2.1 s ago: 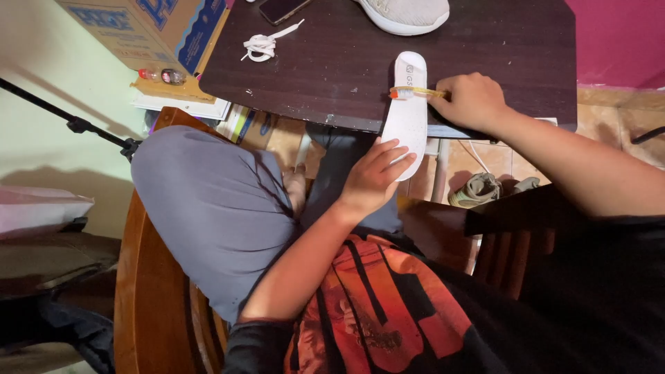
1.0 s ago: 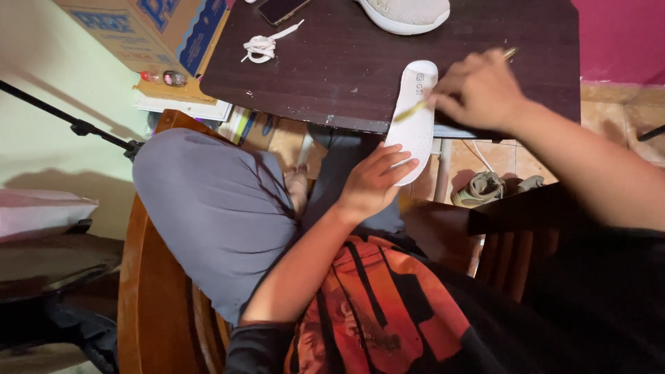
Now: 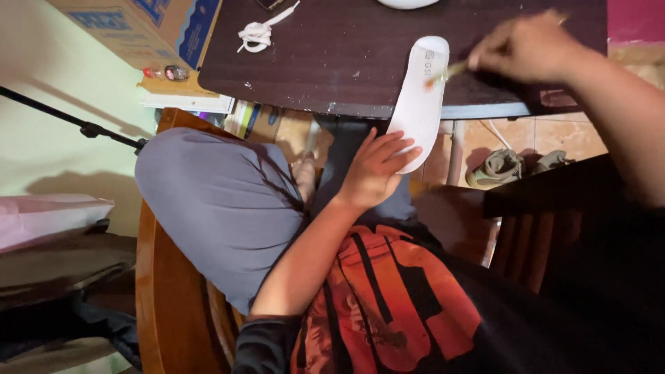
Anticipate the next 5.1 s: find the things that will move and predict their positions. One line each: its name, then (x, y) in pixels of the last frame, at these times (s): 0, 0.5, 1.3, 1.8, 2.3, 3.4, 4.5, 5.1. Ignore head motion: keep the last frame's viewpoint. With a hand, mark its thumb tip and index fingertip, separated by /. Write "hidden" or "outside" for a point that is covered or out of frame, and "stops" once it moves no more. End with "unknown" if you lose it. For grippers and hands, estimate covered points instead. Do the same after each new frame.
white shoe insole: (420, 104) (421, 99) (420, 104) (419, 98) (422, 94) (412, 80) (402, 78) (402, 84)
yellow toothbrush: (486, 55) (472, 73) (483, 50) (471, 65) (478, 50) (467, 53) (457, 90) (451, 121)
left hand: (398, 168)/(419, 151) (401, 164)/(417, 151) (401, 163)/(420, 149) (404, 160)/(421, 147) (399, 149)/(421, 136) (382, 139)/(399, 130) (389, 157)/(391, 140) (393, 153)/(397, 139)
right hand: (474, 60)/(471, 61) (461, 82)/(455, 81) (456, 56)/(479, 60) (443, 87)/(470, 80) (454, 65)/(470, 57) (448, 52)/(458, 52) (459, 95)/(442, 88) (457, 124)/(438, 128)

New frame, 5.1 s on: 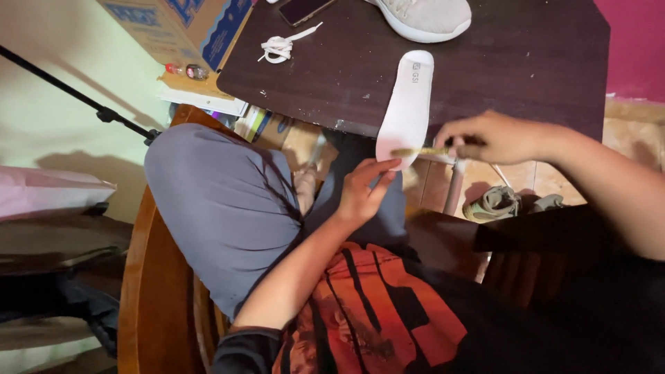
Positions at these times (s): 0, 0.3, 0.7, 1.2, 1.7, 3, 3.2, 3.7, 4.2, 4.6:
white shoe insole: (408, 110) (405, 111) (406, 109) (408, 101) (404, 108) (404, 108) (402, 112) (400, 114) (399, 115) (400, 121)
yellow toothbrush: (451, 151) (455, 129) (456, 131) (448, 125) (442, 137) (454, 139) (450, 142) (449, 117) (456, 106) (446, 123)
right hand: (456, 154)/(437, 155) (459, 131)/(447, 126) (460, 130)/(447, 131) (448, 130)/(439, 123) (438, 141)/(433, 140) (459, 143)/(441, 143) (450, 145)/(435, 138) (447, 122)/(439, 122) (456, 110)/(452, 108) (445, 128)/(439, 127)

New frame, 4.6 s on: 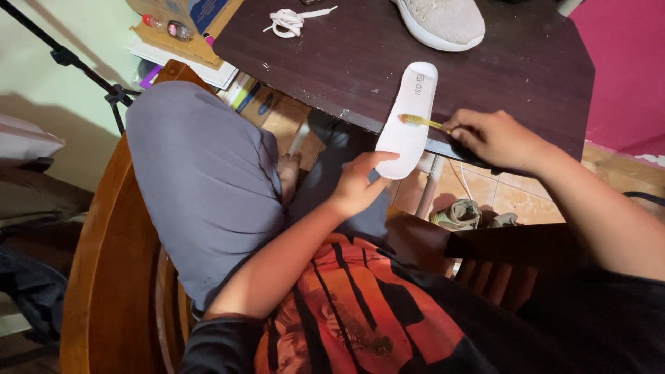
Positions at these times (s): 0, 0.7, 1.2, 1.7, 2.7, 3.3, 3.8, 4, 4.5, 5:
white shoe insole: (409, 121) (416, 126) (415, 126) (415, 137) stops
yellow toothbrush: (454, 130) (466, 108) (460, 114) (461, 117) (448, 129) (474, 109) (483, 109) (469, 131) (475, 122) (484, 99)
left hand: (389, 173)/(395, 153) (398, 174)/(398, 168) (389, 169)/(402, 147) (393, 178)/(393, 169) (389, 184)/(396, 167) stops
right hand: (454, 134)/(446, 132) (463, 113)/(457, 110) (458, 115)/(449, 112) (457, 119)/(450, 116) (447, 132)/(441, 130) (477, 114)/(468, 110) (486, 111)/(478, 111) (470, 134)/(459, 134) (478, 127)/(465, 124) (490, 105)/(481, 100)

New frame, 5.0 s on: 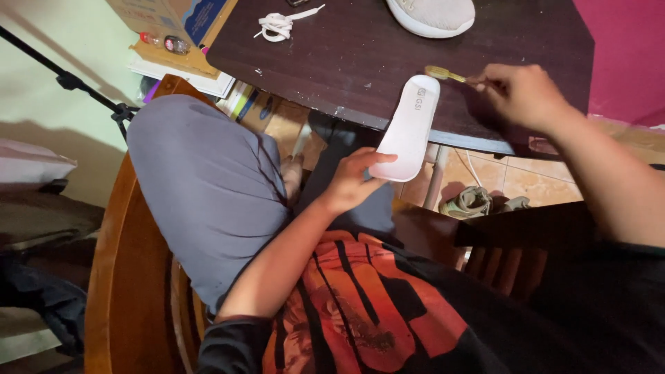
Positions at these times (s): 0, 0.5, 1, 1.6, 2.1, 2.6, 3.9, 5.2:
white shoe insole: (410, 130) (409, 132) (410, 131) (410, 114) (410, 119) stops
yellow toothbrush: (479, 84) (463, 123) (470, 105) (483, 90) (485, 92) (487, 93) (478, 97) (479, 93)
left hand: (385, 178)/(392, 158) (385, 182)/(392, 160) (398, 192)/(400, 154) (398, 171)/(393, 148) (400, 178)/(394, 152) (401, 178)/(396, 150) (401, 178)/(395, 149) (405, 184)/(396, 152)
right hand: (485, 89)/(476, 85) (469, 125)/(453, 126) (473, 109)/(465, 109) (489, 93)/(484, 91) (481, 96)/(477, 95) (489, 96)/(480, 95) (473, 101)/(471, 103) (466, 100)/(476, 94)

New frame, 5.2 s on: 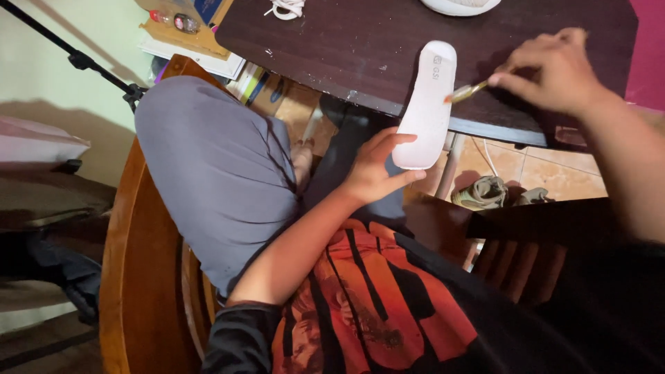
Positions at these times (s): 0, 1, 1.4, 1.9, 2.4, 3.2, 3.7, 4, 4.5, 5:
white shoe insole: (428, 107) (430, 102) (431, 98) (426, 99) (422, 105) (427, 81) (442, 83) (444, 85) (444, 84) (438, 85)
yellow toothbrush: (505, 76) (480, 98) (477, 99) (475, 97) (495, 72) (495, 74) (490, 89) (492, 97) (482, 101) (473, 104)
left hand: (420, 174)/(412, 140) (420, 166)/(414, 138) (419, 173)/(410, 133) (423, 181)/(409, 128) (409, 162)/(396, 119) (420, 140)/(395, 95) (410, 146)/(410, 135) (405, 153)/(404, 146) (406, 153)/(402, 139) (415, 156)/(402, 125)
right hand: (491, 84)/(502, 78) (467, 114)/(473, 109) (467, 100)/(467, 105) (452, 106)/(461, 106) (472, 80)/(488, 78) (482, 78)/(487, 79) (482, 98)/(477, 95) (486, 102)/(479, 102) (474, 104)/(472, 104) (462, 115)/(460, 110)

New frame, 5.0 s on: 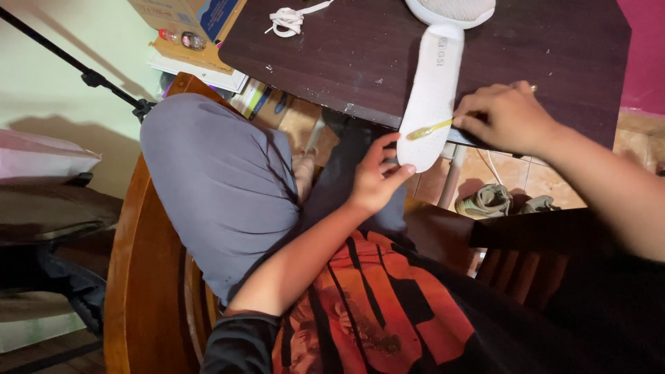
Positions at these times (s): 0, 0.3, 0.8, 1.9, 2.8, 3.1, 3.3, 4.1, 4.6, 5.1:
white shoe insole: (432, 99) (428, 100) (439, 107) (435, 109) (440, 123) (443, 128) (441, 128) (439, 131) (438, 138) (437, 138)
yellow toothbrush: (468, 116) (465, 111) (460, 117) (461, 108) (480, 92) (496, 75) (471, 103) (477, 107) (487, 88) (490, 86)
left hand: (411, 167)/(398, 137) (409, 167)/(395, 136) (416, 173)/(398, 137) (411, 141)/(408, 138) (421, 154)/(414, 149) (418, 156)/(412, 152) (419, 161)/(416, 139) (411, 160)/(402, 128) (406, 159)/(413, 136) (405, 160)/(409, 140)
right hand: (456, 127)/(455, 121) (447, 120)/(449, 120) (453, 127)/(454, 125) (452, 114)/(456, 111) (466, 101)/(471, 94) (476, 78)/(493, 78) (459, 118)/(452, 102) (460, 116)/(455, 112) (460, 95)/(464, 89) (465, 92)/(466, 87)

